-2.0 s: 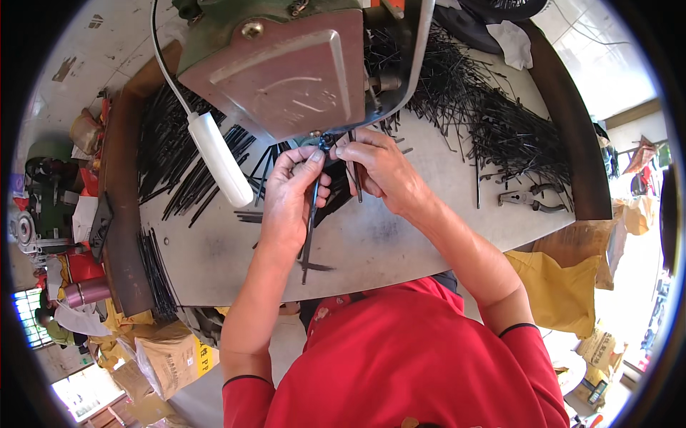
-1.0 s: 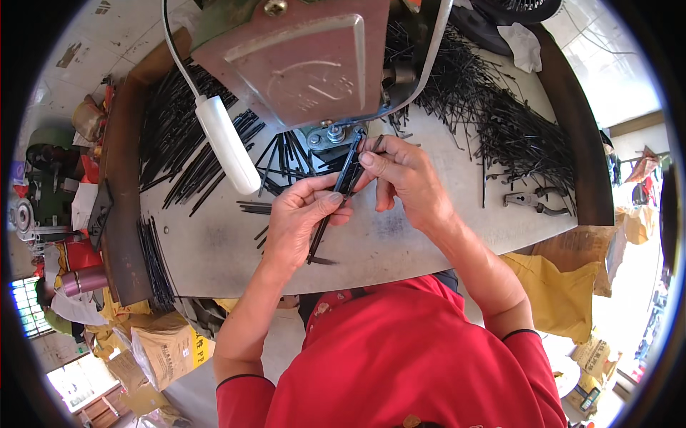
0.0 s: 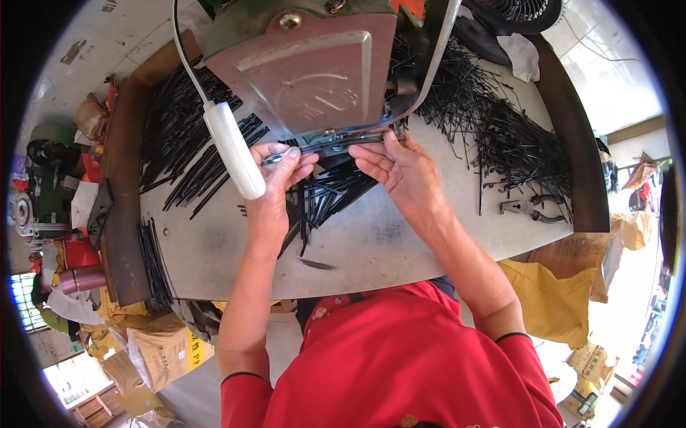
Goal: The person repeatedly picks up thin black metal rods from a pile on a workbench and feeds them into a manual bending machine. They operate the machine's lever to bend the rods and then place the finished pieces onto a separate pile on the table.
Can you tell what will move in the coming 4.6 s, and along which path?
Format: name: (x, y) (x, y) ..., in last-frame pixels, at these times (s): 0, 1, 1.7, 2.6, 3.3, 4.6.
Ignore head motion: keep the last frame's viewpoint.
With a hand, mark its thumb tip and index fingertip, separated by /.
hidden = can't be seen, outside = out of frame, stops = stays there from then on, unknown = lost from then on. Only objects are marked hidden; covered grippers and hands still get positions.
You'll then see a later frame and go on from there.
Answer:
black hinged metal rib: (330, 144) (322, 134) (305, 207) (322, 205) (322, 207) (356, 205)
long thin black rod: hidden hidden hidden (379, 219) (388, 210) (391, 204)
left hand: (293, 151)/(285, 149) (290, 140)/(279, 132) (298, 154)/(302, 150) (333, 145)/(329, 140) (334, 149)/(328, 151) (344, 149)/(328, 153)
right hand: (394, 131)/(380, 134) (392, 111)/(378, 116) (465, 149)/(462, 137) (351, 145)/(347, 152) (349, 148)/(346, 159) (357, 149)/(348, 160)

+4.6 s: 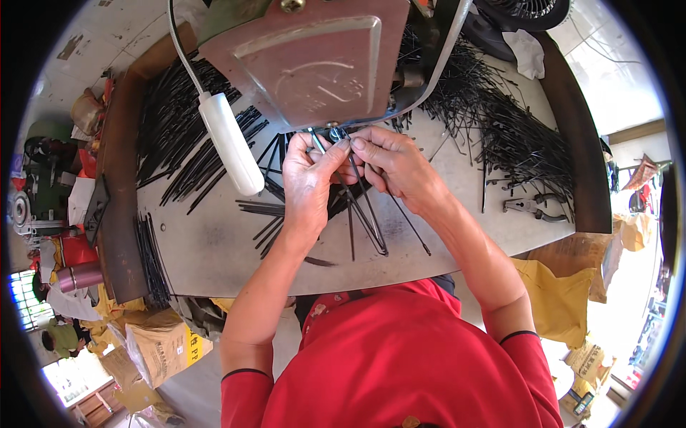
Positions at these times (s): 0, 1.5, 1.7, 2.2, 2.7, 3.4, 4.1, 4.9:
black hinged metal rib: (357, 201) hidden (167, 249) stops
black hinged metal rib: hidden hidden hidden (297, 180) (309, 210) (322, 193) (325, 187) (325, 188)
thin hooked wire: hidden (432, 151) (428, 148) (413, 157) (398, 161) (350, 169) (353, 146) (352, 146)
left hand: (345, 143)/(329, 147) (185, 223)/(172, 204) (274, 198)/(279, 186) (303, 183)/(306, 175) (322, 199)/(325, 190) (325, 172)/(326, 153) (326, 149)/(328, 134) (330, 150)/(332, 134)
right hand: (359, 143)/(350, 154) (455, 152)/(446, 145) (450, 154)/(443, 148) (419, 170)/(413, 163) (409, 176)/(401, 167) (369, 183)/(364, 172) (362, 160)/(361, 147) (362, 162)/(359, 143)

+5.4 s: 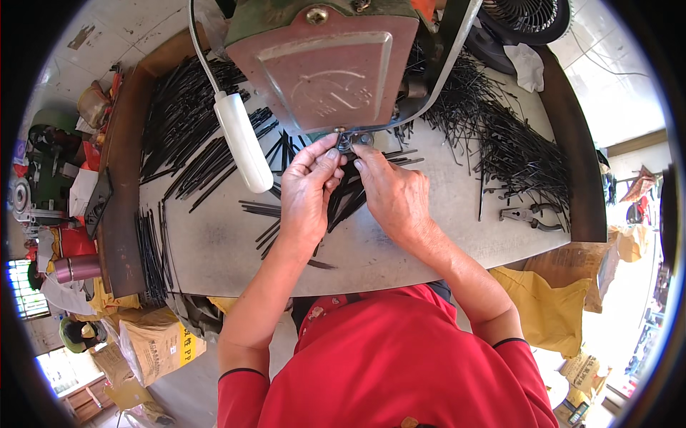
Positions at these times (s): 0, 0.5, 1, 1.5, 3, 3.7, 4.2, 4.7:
black hinged metal rib: (327, 193) (328, 193) (329, 193) (325, 193) (305, 207) (327, 201) (329, 201) (336, 201)
short black metal strut: hidden hidden hidden hidden (377, 173) (363, 167) stops
left hand: (335, 153)/(336, 140) (335, 154)/(335, 140) (336, 154)/(337, 141) (331, 150)/(336, 139) (322, 165)/(318, 146) (332, 154)/(332, 139) (334, 155)/(334, 140) (338, 154)/(335, 137)
right hand: (363, 168)/(362, 149) (364, 167)/(363, 148) (369, 170)/(362, 146) (365, 161)/(363, 151) (372, 160)/(359, 161) (357, 155)/(353, 155) stops

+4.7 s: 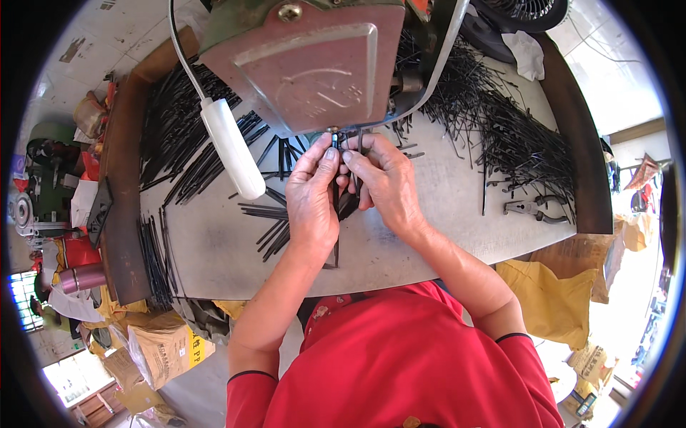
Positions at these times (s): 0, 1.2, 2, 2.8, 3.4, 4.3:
black hinged metal rib: (336, 200) (323, 205) (313, 207) (322, 218) (339, 194) (336, 134)
left hand: (335, 151)/(332, 135) (330, 151)/(330, 137) (318, 154)/(320, 144) (322, 194)/(315, 175) (338, 205)/(339, 179) (300, 146)/(291, 147)
right hand: (352, 156)/(350, 152) (352, 156)/(350, 156) (343, 150)/(340, 158) (328, 169)/(333, 157) (353, 172)/(352, 165) (396, 130)/(385, 130)

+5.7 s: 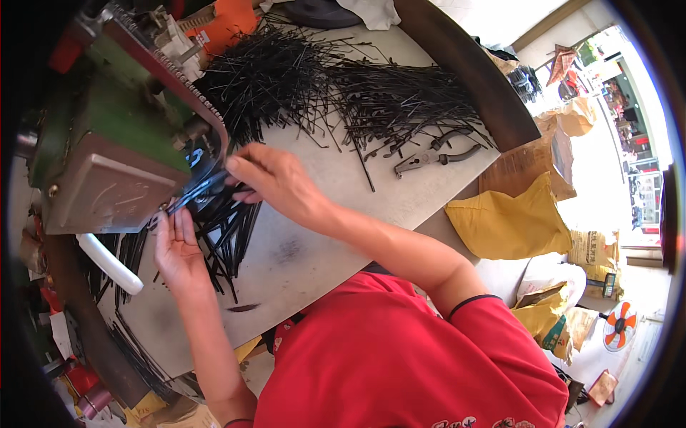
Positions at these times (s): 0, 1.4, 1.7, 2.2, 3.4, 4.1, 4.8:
black hinged metal rib: (196, 190) (213, 258) (210, 260) (212, 260) (214, 260) (210, 262) (219, 261)
left hand: (158, 218)/(160, 209) (197, 201)/(197, 196) (197, 201)/(196, 195) (197, 199)/(197, 194) (199, 199)/(200, 196) (197, 199)/(196, 195) (206, 211)/(202, 214)
right hand: (240, 162)/(238, 165) (210, 193)/(216, 198) (210, 192)/(213, 198) (209, 196)/(210, 200) (204, 190)/(205, 193) (208, 192)/(207, 194) (215, 202)/(220, 208)

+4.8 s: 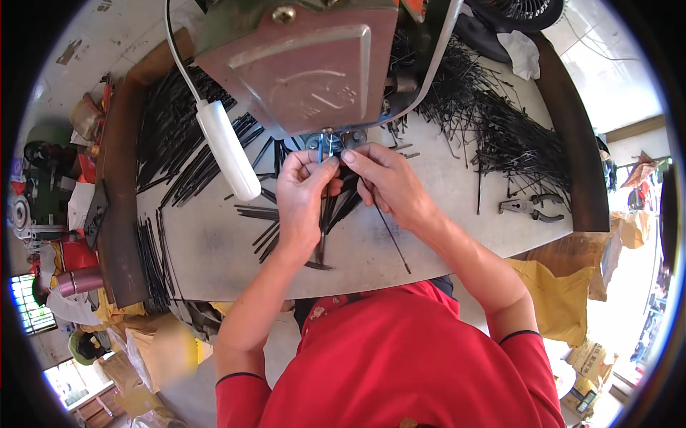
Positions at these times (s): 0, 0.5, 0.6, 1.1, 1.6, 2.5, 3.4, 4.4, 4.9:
black hinged metal rib: (325, 209) (351, 216) (353, 217) (354, 205) (342, 214) (170, 255) stops
long thin black rod: (381, 214) (389, 212) (393, 209) (386, 203) (379, 209) hidden hidden hidden hidden
black metal channel rod: hidden hidden hidden hidden hidden hidden (361, 204) (316, 186) (313, 189)
thin hooked wire: hidden hidden hidden hidden hidden (435, 128) (450, 170) (350, 150) (347, 149)
left hand: (333, 156)/(324, 157) (343, 156)/(327, 161) (344, 155)/(327, 161) (338, 146)/(321, 153) (332, 144)/(315, 147) (270, 218)/(266, 202) (359, 208)/(359, 203) (324, 152)/(325, 136) (325, 151)/(327, 136)
right hand: (349, 153)/(345, 161) (358, 157)/(349, 165) (359, 156)/(351, 164) (353, 146)/(344, 155) (346, 144)/(340, 155) (450, 149)/(441, 138) (456, 169)/(445, 160) (363, 164)/(364, 153) (358, 160)/(356, 147)

